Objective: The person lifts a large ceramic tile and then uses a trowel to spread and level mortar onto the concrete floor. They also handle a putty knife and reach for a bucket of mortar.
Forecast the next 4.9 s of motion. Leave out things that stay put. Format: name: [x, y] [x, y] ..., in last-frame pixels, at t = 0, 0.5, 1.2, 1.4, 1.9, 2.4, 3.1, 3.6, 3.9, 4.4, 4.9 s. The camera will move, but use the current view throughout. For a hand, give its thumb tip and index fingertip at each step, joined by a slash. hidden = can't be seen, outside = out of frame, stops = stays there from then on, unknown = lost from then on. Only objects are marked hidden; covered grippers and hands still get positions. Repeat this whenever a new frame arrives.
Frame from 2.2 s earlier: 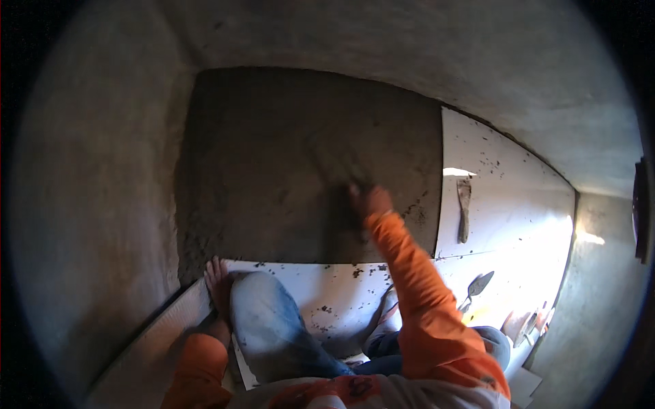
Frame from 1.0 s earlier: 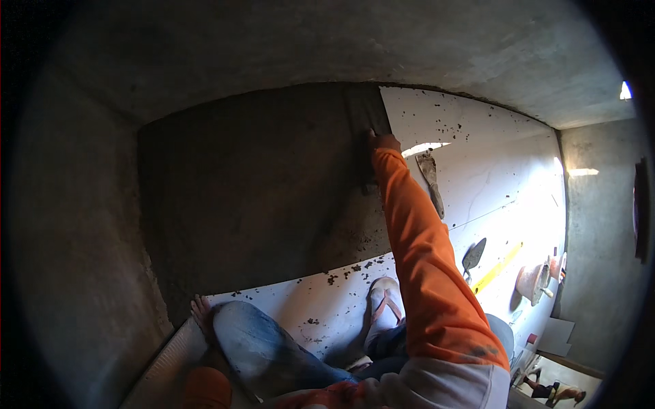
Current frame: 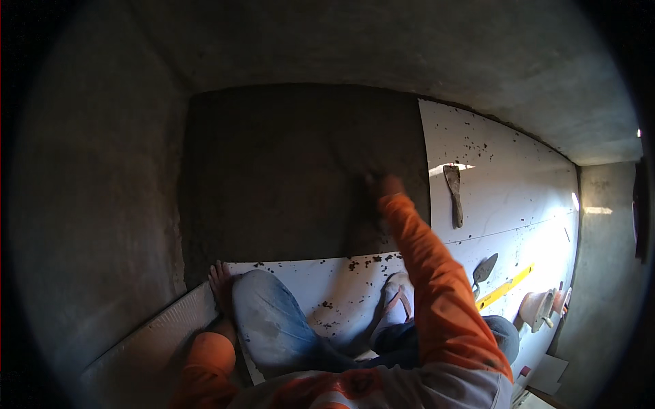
rectangular steel finishing trowel: [363, 179] [357, 143] [235, 143] [243, 128] [237, 150] [258, 237] [284, 122] [387, 139] [278, 192] [279, 234] [333, 197]
left hand: [238, 275]/[223, 261] [237, 277]/[222, 265] [241, 278]/[224, 266] [241, 280]/[224, 269] [243, 284]/[229, 271] [240, 277]/[219, 267] [234, 281]/[222, 272] [231, 278]/[222, 267] [232, 282]/[215, 269] [237, 281]/[217, 268] [228, 286]/[218, 275]
right hand: [365, 176]/[375, 177] [356, 134]/[368, 145] [230, 137]/[253, 134] [240, 127]/[267, 115] [235, 150]/[259, 135] [267, 244]/[287, 230] [281, 120]/[306, 121] [383, 132]/[398, 138] [283, 197]/[302, 198] [288, 241]/[299, 225] [358, 208]/[365, 191]

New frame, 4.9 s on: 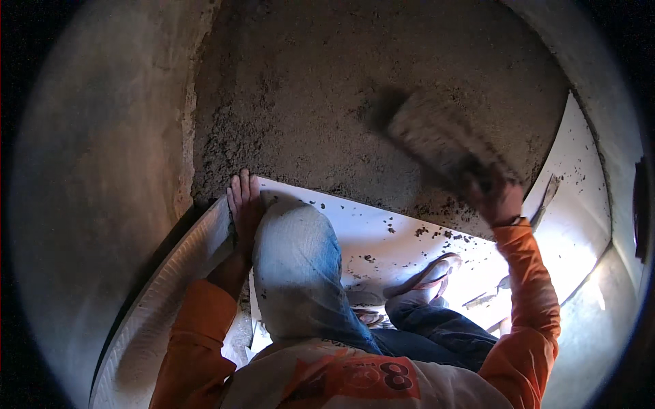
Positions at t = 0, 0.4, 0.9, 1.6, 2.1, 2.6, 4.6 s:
rectangular steel finishing trowel: [448, 145] [427, 151] [493, 157] [373, 179] [472, 70] [490, 91] [485, 166]
left hand: [261, 191]/[252, 177] [250, 192]/[240, 176] [254, 181]/[242, 166] [271, 196]/[248, 177] [268, 188]/[247, 173] [275, 257]/[261, 223] unknown
right hand: [471, 181]/[487, 164] [441, 187]/[447, 175] [501, 177]/[507, 162] [385, 200]/[395, 179] [475, 84]/[483, 76] [493, 105]/[507, 104] [490, 340]/[483, 341]

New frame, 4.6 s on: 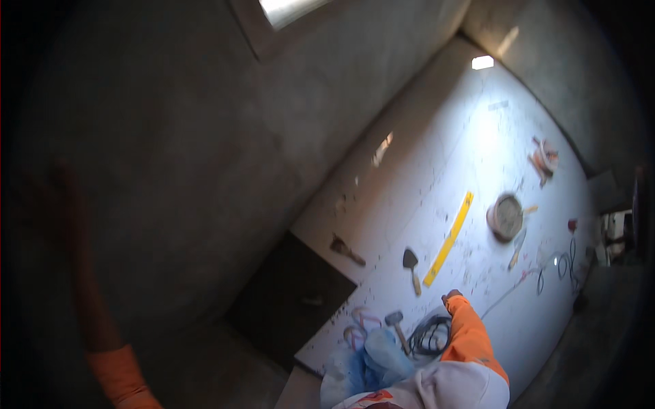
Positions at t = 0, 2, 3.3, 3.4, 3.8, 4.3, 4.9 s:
rectangular steel finishing trowel: [310, 301] [310, 301] [290, 321] [282, 331] [269, 345] [260, 351] [259, 346]
right hand: [443, 298]/[451, 299] [408, 300]/[417, 310] [395, 299]/[406, 284] [398, 297]/[407, 285] [412, 286]/[413, 283] [313, 305]/[309, 302] [393, 295]/[399, 285]

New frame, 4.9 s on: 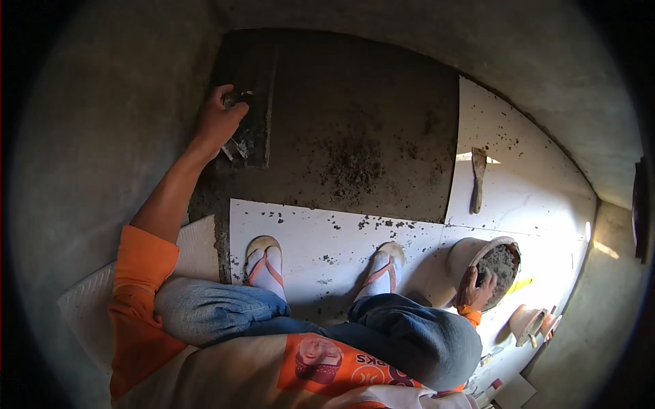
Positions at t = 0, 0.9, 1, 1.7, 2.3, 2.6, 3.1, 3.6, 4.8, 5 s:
rectangular steel finishing trowel: [246, 110] [271, 107] [272, 107] [354, 116] [372, 146] [366, 150] [389, 124] [364, 155] [352, 181] [347, 189]
left hand: [243, 106]/[232, 89] [264, 105]/[247, 84] [265, 104]/[247, 82] [361, 164]/[351, 126] [303, 317]/[294, 278] [329, 318]/[331, 283] [343, 344]/[359, 314] [343, 338]/[356, 310] [347, 338]/[352, 304] [346, 339]/[351, 306]
right hand: [474, 272]/[486, 269] [445, 92]/[454, 97] [444, 66]/[460, 78] [358, 125]/[397, 109] [383, 158]/[394, 147] [378, 161]/[386, 147] [401, 129]/[409, 120] [372, 175]/[377, 160] [359, 198]/[365, 180] [349, 210]/[360, 194]

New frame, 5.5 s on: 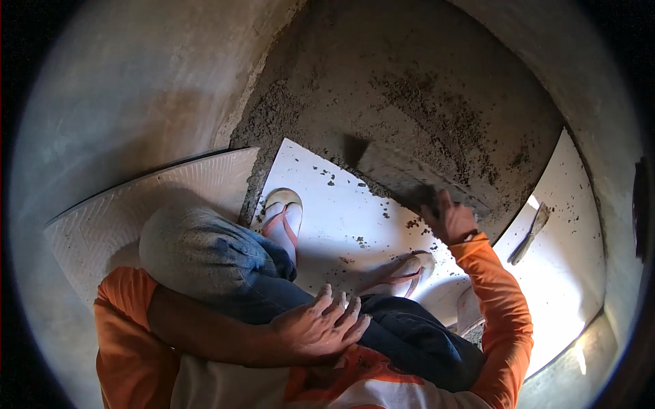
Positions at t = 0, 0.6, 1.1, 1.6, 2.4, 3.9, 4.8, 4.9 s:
rectangular steel finishing trowel: [425, 182] [448, 211] [381, 150] [401, 178] [400, 168] [479, 134] [472, 130] [474, 132]
left hand: [343, 344]/[365, 317] [345, 356]/[360, 315] [341, 348]/[365, 325] [338, 343]/[362, 320] [339, 346]/[362, 322] [390, 136]/[381, 122] [261, 87]/[258, 84] [257, 102]/[253, 103]
right hand: [426, 212]/[444, 196] [453, 238]/[463, 226] [384, 177]/[403, 163] [404, 204]/[418, 189] [407, 186]/[424, 172] [483, 158]/[494, 158] stops

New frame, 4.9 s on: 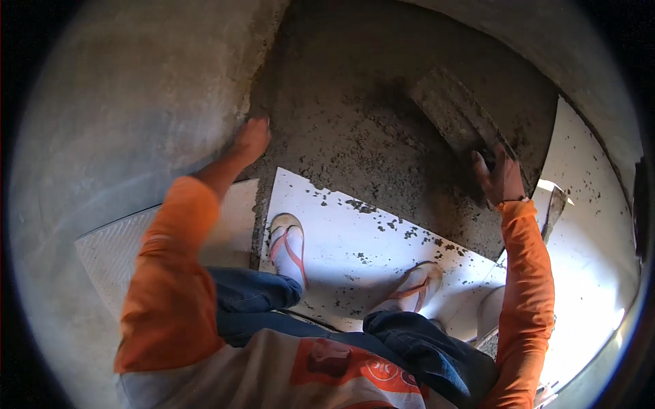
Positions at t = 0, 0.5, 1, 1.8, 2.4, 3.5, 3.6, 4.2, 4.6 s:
rectangular steel finishing trowel: [466, 128] [477, 118] [490, 126] [452, 156] [405, 195] [405, 198] [385, 188] [344, 166] [344, 159]
left hand: [265, 132]/[263, 133] [355, 171]/[362, 156] [381, 142]/[390, 131] [234, 246]/[229, 245] [325, 249]/[334, 241] [286, 151]/[280, 133] [279, 169]/[274, 152] [297, 198]/[285, 177] [298, 198]/[283, 177]
right hand: [478, 155]/[492, 151] [485, 149]/[500, 150] [496, 151]/[510, 150] [463, 181]/[479, 166] [411, 220]/[428, 204] [416, 228]/[434, 212] [395, 215]/[414, 198] [349, 183]/[372, 170] [354, 174]/[373, 158]

